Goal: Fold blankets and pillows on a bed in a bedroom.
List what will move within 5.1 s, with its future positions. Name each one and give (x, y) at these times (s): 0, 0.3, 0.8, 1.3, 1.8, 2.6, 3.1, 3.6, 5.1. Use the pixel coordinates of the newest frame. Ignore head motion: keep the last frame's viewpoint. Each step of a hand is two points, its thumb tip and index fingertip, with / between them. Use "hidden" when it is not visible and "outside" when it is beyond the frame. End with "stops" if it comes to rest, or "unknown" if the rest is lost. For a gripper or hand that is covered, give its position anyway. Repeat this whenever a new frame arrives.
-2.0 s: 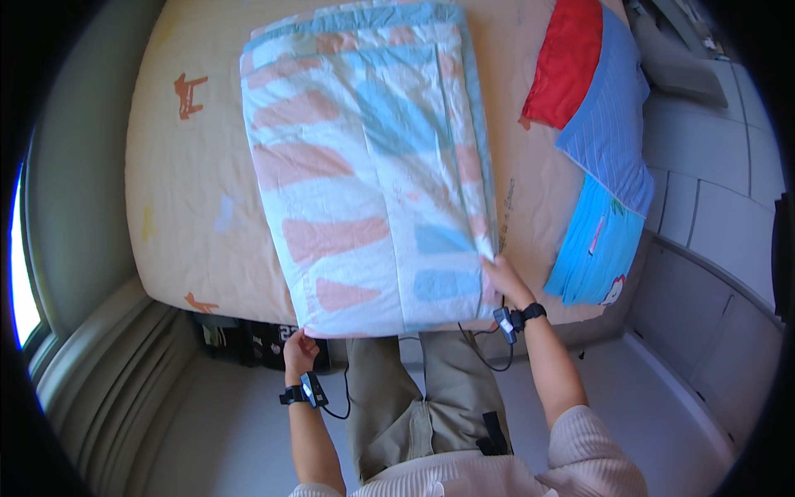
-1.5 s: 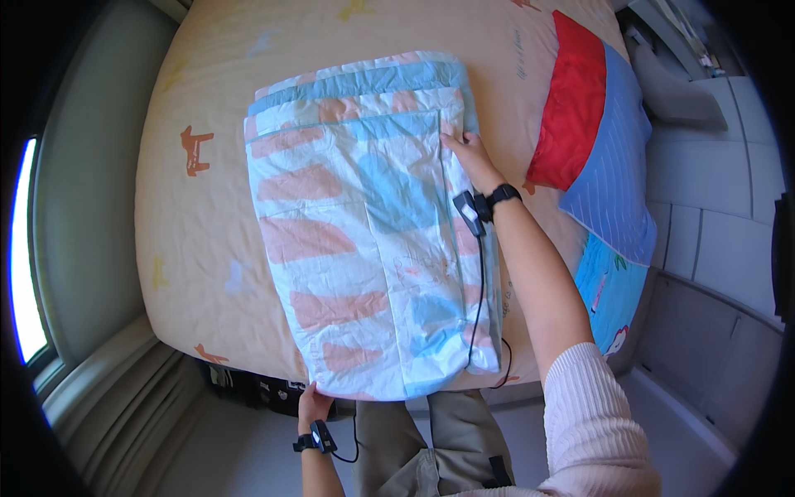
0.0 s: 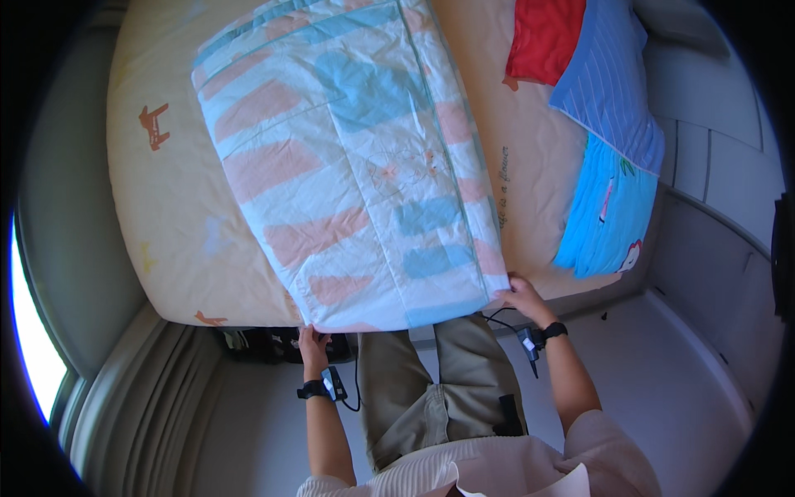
pastel pink, blue and white quilt: (360, 168) (356, 172) (362, 176) (358, 181) (365, 203) (335, 173) (371, 241) (366, 274) (353, 152)
left hand: (312, 324)/(316, 321) (320, 315)/(312, 304) (330, 317)/(312, 306) (302, 302)/(293, 298) (313, 325)/(308, 322) (329, 324)/(314, 302) (336, 398)/(333, 386) (246, 375)/(240, 344) (246, 256)/(247, 254)
right hand: (498, 289)/(496, 288) (499, 275)/(497, 271) (492, 260)/(496, 252) (503, 245)/(497, 253) (517, 248)/(506, 234) (480, 251)/(476, 247) (512, 335)/(505, 334) (551, 278)/(535, 271) (588, 250)/(588, 256)

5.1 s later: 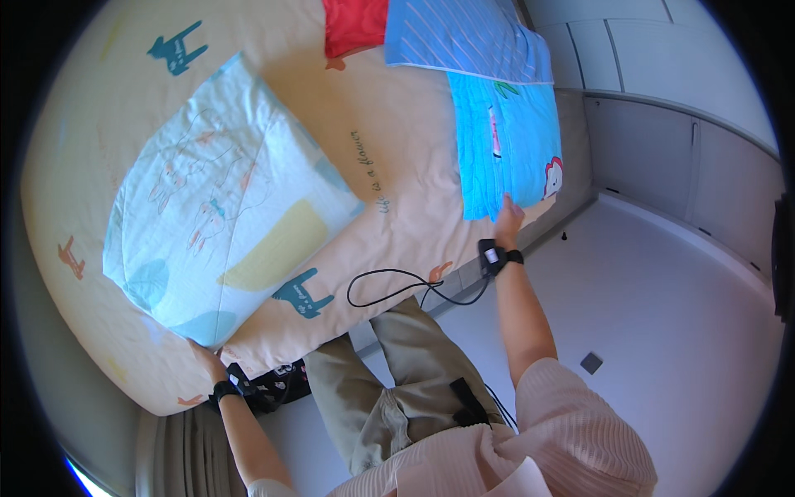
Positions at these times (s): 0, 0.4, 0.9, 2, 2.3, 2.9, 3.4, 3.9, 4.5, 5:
pastel pink, blue and white quilt: (224, 205) (196, 212) (196, 212) hidden hidden (134, 271) (141, 264) (219, 446) (207, 427) hidden
turquoise cartoon blanket: (506, 143) (485, 146) (512, 149) (194, 211) (220, 188) (216, 188) (214, 178) (227, 342) (265, 379) (265, 379)
left hand: (180, 345)/(183, 341) (223, 319)/(235, 310) (308, 292)/(311, 286) (178, 363)/(183, 342) (171, 368)/(170, 354) (160, 297)/(147, 287) (162, 310)/(146, 300) (230, 454)/(220, 448) (317, 470)/(315, 473) (257, 488)/(253, 481)
right hand: (489, 191)/(495, 195) (512, 189)/(498, 191) (555, 199)/(540, 189) (308, 155)/(306, 137) (284, 147)/(290, 127) (275, 158)/(294, 133) (265, 160)/(283, 148) (202, 313)/(200, 282) (226, 376)/(216, 350) (302, 430)/(289, 406)

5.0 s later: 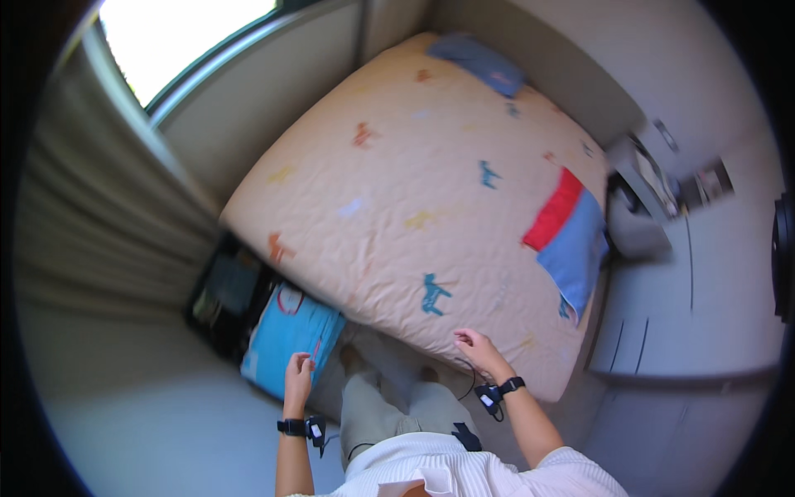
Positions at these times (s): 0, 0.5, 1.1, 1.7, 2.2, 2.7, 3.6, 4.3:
red pillow with blue Smile cover: (569, 239) (569, 239) (569, 239) (569, 239) (569, 239) (569, 239) (569, 239) (582, 216)
left hand: (309, 360)/(310, 356) outside (673, 446)/(669, 448) (639, 397)/(635, 396) (661, 352)/(657, 354) (662, 272)/(659, 271) (580, 226)/(564, 223) (549, 225)/(540, 225)
right hand: (458, 343)/(457, 334) (551, 424)/(552, 418) (554, 449)/(556, 445) (609, 427)/(610, 422) (642, 395)/(642, 390) (670, 308)/(667, 304) (615, 160)/(602, 156) (589, 163)/(585, 161)

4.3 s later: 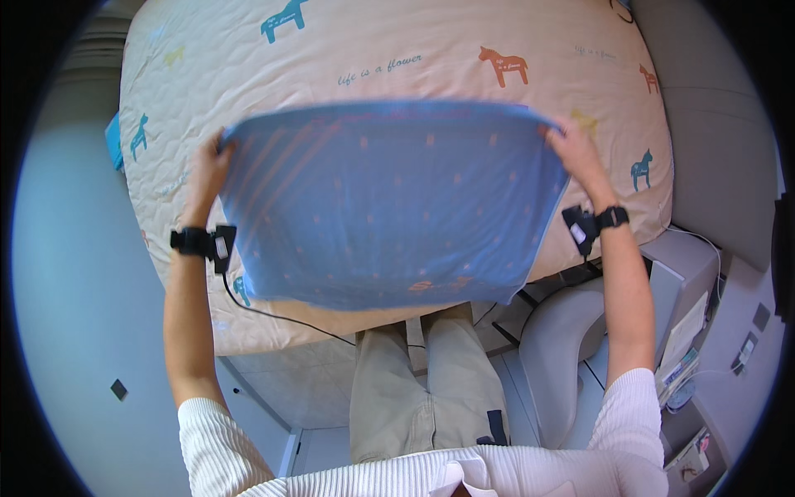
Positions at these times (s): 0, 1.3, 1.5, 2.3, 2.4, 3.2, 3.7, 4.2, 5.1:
red pillow with blue Smile cover: (391, 205) (334, 255) (299, 324) (249, 408) (239, 408) (153, 345) (134, 288) (99, 209) (90, 101)
left hand: (238, 144)/(232, 134) (186, 368)/(181, 347) (222, 449)/(214, 436) (242, 490)/(243, 482) (228, 489)/(228, 481) (124, 421)/(124, 414) (78, 344)/(80, 335) (36, 273)/(37, 270) unknown
right hand: (543, 134)/(543, 130) (528, 295)/(533, 270) (466, 334)/(469, 300) (231, 447)/(233, 428) (224, 446)/(227, 427) (129, 363)/(135, 352) (114, 340)/(124, 331) (59, 213)/(68, 207) unknown

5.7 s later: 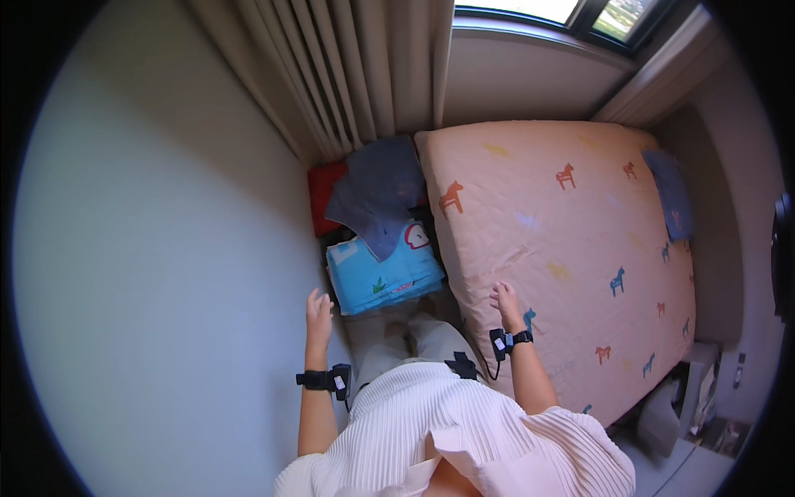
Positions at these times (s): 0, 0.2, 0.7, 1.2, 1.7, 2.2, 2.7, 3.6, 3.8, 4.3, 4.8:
left hand: (325, 293)/(316, 285) (345, 263)/(349, 255) (451, 307)/(464, 302) (566, 438)/(576, 427) outside outside outside (693, 436)/(694, 429) (698, 426)/(699, 416) (706, 398)/(708, 389) (688, 369)/(686, 357)
right hand: (496, 282)/(494, 280) (521, 289)/(518, 285) (565, 399)/(560, 383) (583, 477)/(579, 457) outside outside outside (696, 456)/(698, 447) (712, 428)/(712, 418) (748, 375)/(746, 369) (736, 274)/(732, 272)

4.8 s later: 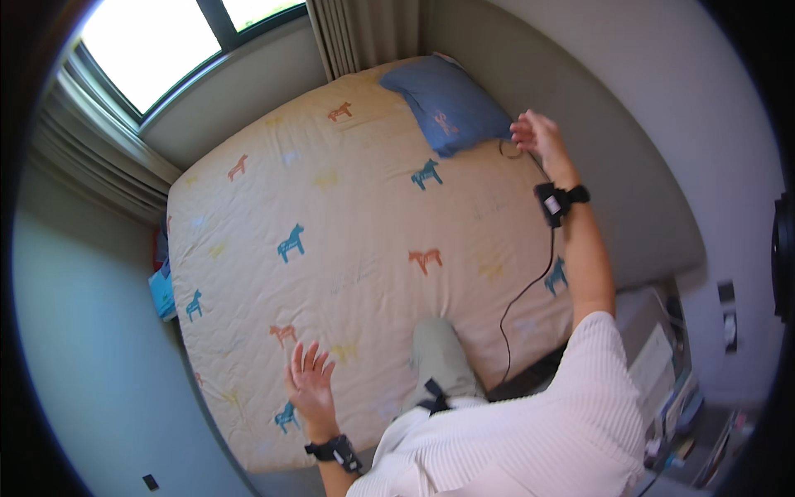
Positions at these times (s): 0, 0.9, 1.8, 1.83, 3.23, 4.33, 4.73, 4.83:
pillow with blue Smile cover: (447, 103) (456, 110) (458, 100) (458, 101) (350, 453) outside outside outside
left hand: (286, 365)/(302, 342) (347, 332)/(349, 335) (321, 452)/(331, 456) (321, 454)/(332, 458) (288, 411)/(304, 406) outside/(279, 493) outside outside
right hand: (527, 115)/(519, 121) (457, 147)/(453, 164) (459, 137)/(456, 141) (456, 137)/(453, 141) outside/(407, 495) outside outside outside

